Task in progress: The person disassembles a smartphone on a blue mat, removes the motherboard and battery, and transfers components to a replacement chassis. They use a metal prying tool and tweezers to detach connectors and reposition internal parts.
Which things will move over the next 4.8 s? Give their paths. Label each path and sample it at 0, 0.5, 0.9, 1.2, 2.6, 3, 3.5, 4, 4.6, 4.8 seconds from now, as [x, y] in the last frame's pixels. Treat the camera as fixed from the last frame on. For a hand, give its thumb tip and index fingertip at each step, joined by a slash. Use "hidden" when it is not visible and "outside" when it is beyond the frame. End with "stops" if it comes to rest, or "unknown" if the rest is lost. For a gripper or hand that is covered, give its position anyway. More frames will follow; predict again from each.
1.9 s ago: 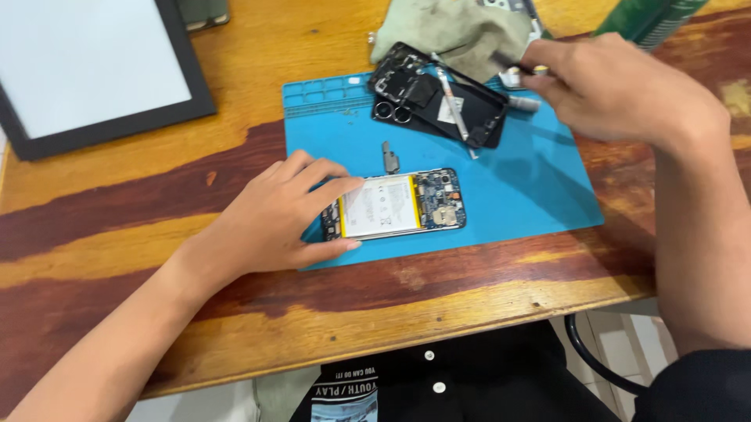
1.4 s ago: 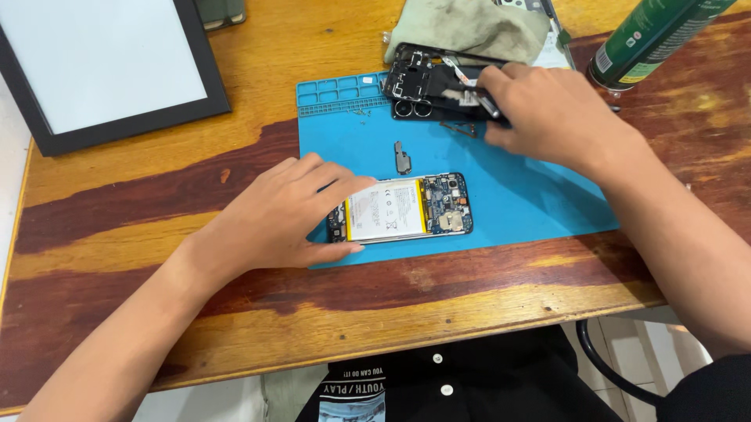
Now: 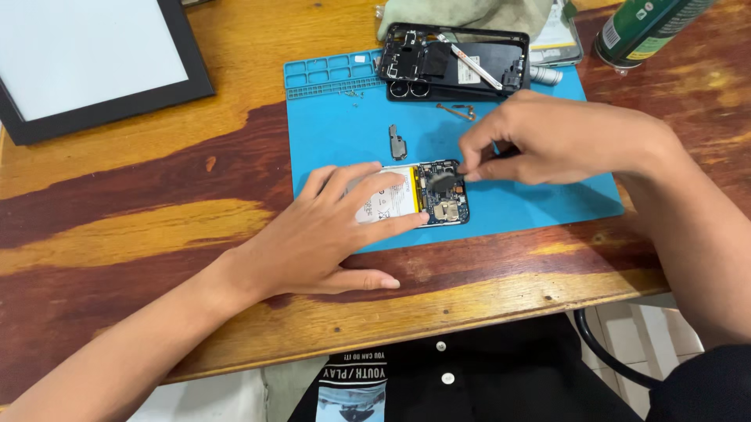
small black cleaning brush: [465, 176] [461, 173] [465, 171] [464, 172] [466, 187] [467, 187] [472, 186] [463, 197] [451, 169] [457, 176]
left hand: [399, 289]/[423, 219] [397, 293]/[417, 213] [397, 297]/[414, 213] [399, 297]/[428, 204] [401, 294]/[427, 212] [396, 292]/[423, 228] stops
right hand: [473, 176]/[464, 166] [465, 181]/[460, 171] [473, 176]/[472, 170] [472, 177]/[470, 168] [474, 193]/[463, 187] [474, 197]/[462, 189] [476, 196]/[464, 188] [473, 200]/[454, 194] [460, 173]/[456, 168] [463, 180]/[461, 174]

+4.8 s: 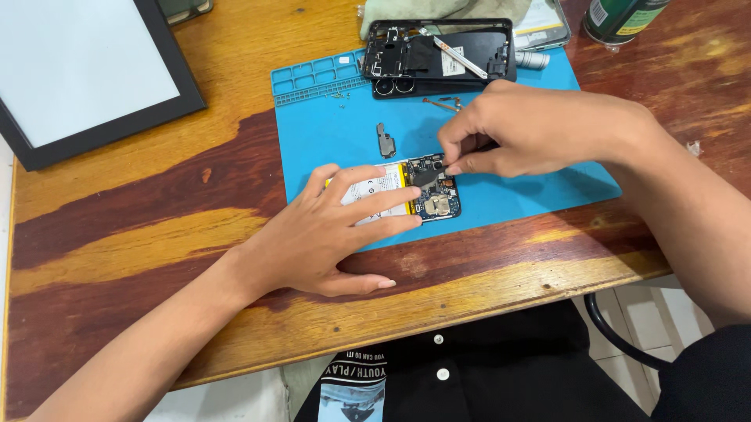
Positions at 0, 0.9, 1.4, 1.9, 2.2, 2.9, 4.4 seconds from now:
small black cleaning brush: [445, 168] [444, 158] [450, 165] [460, 180] [460, 192] [465, 196] [464, 185]
left hand: [392, 287]/[414, 223] [391, 286]/[413, 223] [391, 289]/[412, 223] [387, 289]/[409, 224] [385, 284]/[409, 221] [385, 284]/[404, 205] [387, 281]/[401, 219]
right hand: [451, 171]/[449, 165] [453, 162]/[451, 156] [460, 170]/[458, 163] [469, 184]/[466, 180] [467, 196]/[464, 192] [469, 203]/[471, 198] [466, 195]/[478, 180]

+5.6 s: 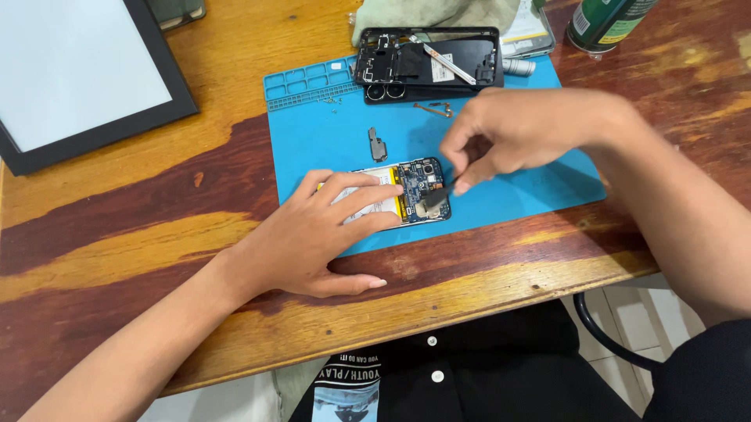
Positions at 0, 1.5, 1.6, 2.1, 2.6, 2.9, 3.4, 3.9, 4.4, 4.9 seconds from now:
small black cleaning brush: [452, 186] [469, 193] [461, 194] [450, 190] [440, 188] [431, 178] [440, 159] [433, 152] [443, 158] [436, 161]
right hand: [455, 197]/[469, 184] [467, 203]/[490, 186] [460, 204]/[476, 189] [454, 199]/[471, 184] [447, 192]/[453, 179] [441, 184]/[455, 172] [447, 166]/[460, 151] [438, 163]/[457, 149] [446, 168]/[463, 153] [442, 170]/[458, 155]

